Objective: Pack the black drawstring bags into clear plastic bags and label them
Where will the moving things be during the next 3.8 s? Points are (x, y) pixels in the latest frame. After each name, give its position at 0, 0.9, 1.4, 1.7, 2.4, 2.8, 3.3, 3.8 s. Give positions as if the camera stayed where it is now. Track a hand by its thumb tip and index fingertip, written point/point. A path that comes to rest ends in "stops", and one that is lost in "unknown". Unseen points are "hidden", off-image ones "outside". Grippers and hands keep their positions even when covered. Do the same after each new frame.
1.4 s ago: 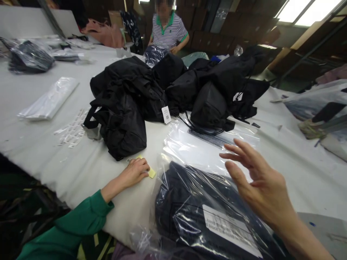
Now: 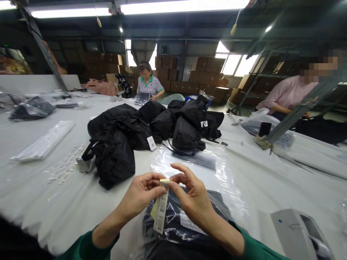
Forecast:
black bag packed in clear plastic: (187, 227) (187, 227) (187, 227) (187, 227) (187, 227) (192, 243) (195, 249) (200, 251)
yellow strip of barcode labels: (162, 202) (160, 205) (153, 208) (151, 203) (137, 188) (139, 185) hidden hidden
small white barcode sticker: hidden hidden (169, 196) (170, 194) (205, 178) (197, 187) (198, 200) (194, 210)
left hand: (167, 188)/(167, 181) (167, 198)/(168, 201) (165, 201)/(156, 206) (160, 196)/(149, 204) (140, 181)/(132, 188) (196, 212)/(204, 207) (191, 242)/(199, 224) (189, 243)/(198, 220)
right hand: (170, 182)/(170, 165) (171, 191)/(170, 195) (175, 191)/(175, 196) (177, 188)/(176, 193) (209, 180)/(209, 186) (206, 189)/(207, 192) (202, 197)/(206, 205) (196, 208)/(203, 214)

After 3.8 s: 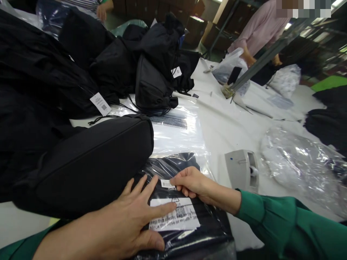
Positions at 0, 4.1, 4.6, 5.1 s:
black bag packed in clear plastic: (173, 211) outside stops
black drawstring bag: (92, 168) (92, 168) (111, 147) (126, 131)
left hand: (162, 241)/(172, 199) outside unknown

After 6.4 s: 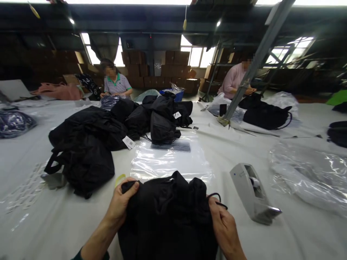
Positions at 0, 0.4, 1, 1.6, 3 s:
black drawstring bag: (168, 219) (150, 194) (151, 235) (152, 236) (157, 220)
left hand: (138, 179)/(135, 182) (134, 176)/(139, 174) outside/(101, 236) (116, 240)/(119, 204) (145, 183)/(151, 188)
right hand: (208, 200)/(200, 194) (181, 197)/(177, 171) (175, 218)/(173, 195) (177, 230)/(174, 203) (167, 174)/(164, 175)

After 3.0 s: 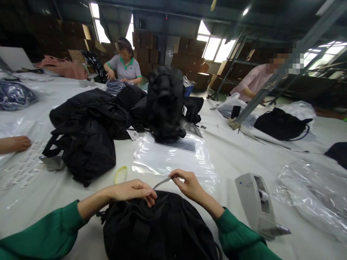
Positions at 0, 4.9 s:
black drawstring bag: (160, 230) (174, 227)
left hand: (152, 187)/(156, 192) (149, 189)/(146, 190)
right hand: (174, 178)/(171, 178) (221, 234)/(213, 234)

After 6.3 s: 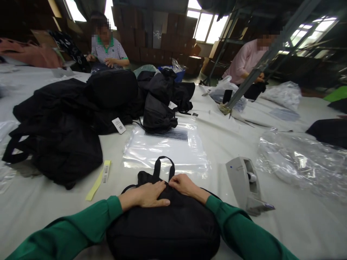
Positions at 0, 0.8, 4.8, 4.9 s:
black drawstring bag: (164, 222) (164, 222) (156, 170) (160, 172)
left hand: (171, 204)/(169, 187) (153, 153)/(153, 148) (150, 149)/(153, 146) (147, 168)/(152, 163)
right hand: (170, 183)/(169, 187) (173, 165)/(169, 162) (175, 177)/(176, 185) (175, 176)/(177, 184)

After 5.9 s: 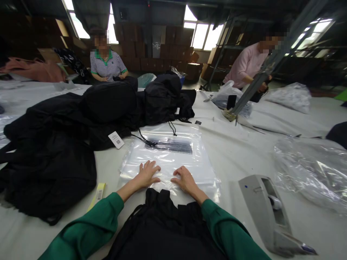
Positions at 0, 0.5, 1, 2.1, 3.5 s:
left hand: (158, 179)/(159, 171) (162, 184)/(165, 165) (161, 163)/(159, 167) (143, 159)/(143, 162) (143, 183)/(142, 184)
right hand: (173, 178)/(173, 175) (174, 164)/(175, 169) (170, 166)/(172, 159) (183, 173)/(180, 173) (205, 181)/(208, 181)

